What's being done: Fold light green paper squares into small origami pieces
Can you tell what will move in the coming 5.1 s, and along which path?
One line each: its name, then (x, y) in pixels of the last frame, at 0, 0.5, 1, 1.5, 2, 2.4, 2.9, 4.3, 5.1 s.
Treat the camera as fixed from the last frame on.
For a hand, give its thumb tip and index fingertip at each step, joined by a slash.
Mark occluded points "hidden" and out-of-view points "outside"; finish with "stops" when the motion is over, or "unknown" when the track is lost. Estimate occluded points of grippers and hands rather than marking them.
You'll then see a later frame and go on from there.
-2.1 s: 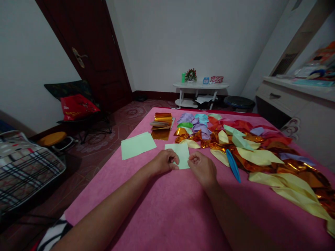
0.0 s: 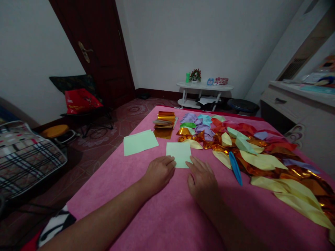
light green paper sheet: (179, 154) (179, 150) (179, 152) (179, 155) (179, 156) (179, 155) (178, 153) (181, 164) (179, 168)
left hand: (174, 168)/(177, 165) (178, 164)/(180, 163) (174, 163)/(175, 166) (170, 164)/(167, 165) (174, 170)/(171, 151) (174, 169)/(171, 164) (167, 164)/(172, 168) (170, 153)/(168, 143) (177, 165)/(175, 153)
right hand: (192, 173)/(186, 163) (183, 164)/(177, 158) (190, 164)/(181, 162) (197, 165)/(189, 166) (190, 165)/(190, 152) (191, 166)/(189, 159) (196, 167)/(190, 167) (182, 165)/(179, 164) (186, 163)/(187, 153)

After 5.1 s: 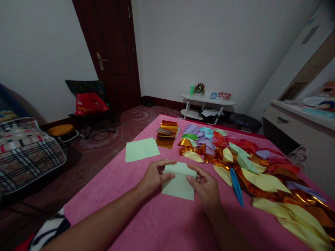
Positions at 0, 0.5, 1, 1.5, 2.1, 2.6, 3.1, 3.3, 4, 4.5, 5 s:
light green paper sheet: (178, 181) (177, 180) (178, 180) (180, 181) (180, 181) (180, 180) (180, 175) (181, 172) (183, 179) (182, 181) (184, 178)
left hand: (177, 177)/(176, 164) (175, 171)/(172, 168) (176, 174)/(175, 167) (176, 172)/(174, 167) (177, 176)/(177, 169) (177, 174)/(178, 174) (175, 172)/(177, 171) (174, 171)/(176, 172) (177, 174)/(178, 176) (177, 174)/(179, 176) (175, 171)/(176, 173)
right hand: (186, 176)/(188, 165) (185, 177)/(186, 166) (186, 175)/(186, 165) (188, 174)/(185, 171) (189, 175)/(186, 172) (189, 174)/(188, 171) (191, 174)/(191, 174) (191, 174)/(188, 172) (193, 172)/(196, 173) (192, 172)/(194, 166) (195, 171)/(196, 169)

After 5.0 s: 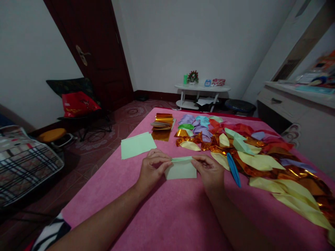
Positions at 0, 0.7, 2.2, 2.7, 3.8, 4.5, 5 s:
light green paper sheet: (181, 168) (181, 168) (183, 169) (183, 169) (181, 172) (179, 177) (180, 177)
left hand: (172, 162)/(173, 164) (171, 163)/(171, 165) (171, 165)/(170, 159) (169, 162)/(169, 163) (165, 160)/(163, 166) (167, 167)/(173, 169) (170, 167)/(171, 168)
right hand: (192, 160)/(193, 158) (193, 160)/(193, 160) (193, 158)/(196, 158) (194, 158)/(197, 159) (191, 160)/(194, 160) (191, 167)/(189, 170) (191, 168)/(189, 171)

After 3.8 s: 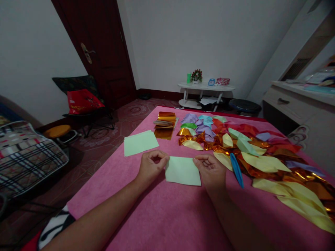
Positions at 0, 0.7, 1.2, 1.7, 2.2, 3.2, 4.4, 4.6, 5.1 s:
light green paper sheet: (183, 171) (181, 175) (182, 175) (182, 175) (183, 175) (181, 174) (182, 152) (181, 154) (186, 152)
left hand: (167, 158)/(166, 164) (169, 165)/(175, 167) (172, 165)/(174, 166) (176, 167)/(174, 165) (178, 162)/(178, 164) (182, 164)/(181, 164) (174, 149)/(179, 167) (175, 150)/(173, 164) (184, 159)/(182, 167)
right hand: (194, 159)/(196, 159) (193, 166)/(191, 169) (193, 167)/(191, 170) (194, 164)/(191, 166) (187, 163)/(186, 164) (189, 164)/(187, 167) (200, 161)/(195, 163) (196, 163)/(191, 164) (189, 160)/(187, 167)

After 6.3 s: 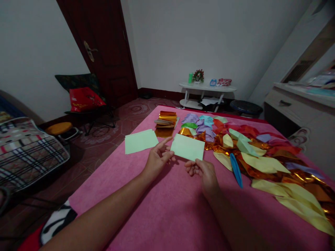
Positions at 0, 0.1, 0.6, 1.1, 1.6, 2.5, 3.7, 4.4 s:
light green paper sheet: (187, 148) (188, 148) (187, 149) (185, 150) (182, 153) (183, 152) (189, 161) (188, 161)
left hand: (175, 152)/(172, 138) (176, 154)/(173, 139) (179, 160)/(177, 148) (180, 159)/(179, 155) (181, 160)/(176, 160) (174, 152)/(173, 152) (182, 160)/(183, 152) (180, 157)/(183, 152)
right hand: (195, 158)/(187, 165) (196, 158)/(187, 165) (196, 158)/(188, 166) (194, 159)/(186, 167) (191, 160)/(187, 170) (183, 164)/(184, 174) (191, 158)/(191, 155) (195, 157)/(191, 159)

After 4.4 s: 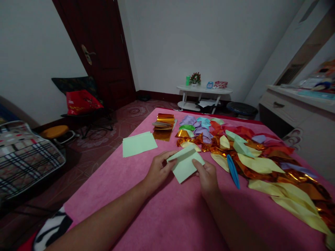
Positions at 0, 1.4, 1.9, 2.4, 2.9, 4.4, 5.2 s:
light green paper sheet: (186, 163) (182, 177) (181, 176) (180, 170) (180, 169) (180, 168) (184, 163)
left hand: (177, 159)/(181, 154) (174, 168)/(173, 156) (161, 180)/(177, 172) (166, 195)/(177, 173) (174, 168)/(168, 177) (173, 174)/(171, 156) (179, 171)/(176, 160)
right hand: (192, 159)/(189, 161) (193, 170)/(191, 172) (203, 187)/(189, 180) (196, 175)/(194, 182) (194, 172)/(197, 180) (186, 173)/(191, 161) (190, 164)/(194, 159)

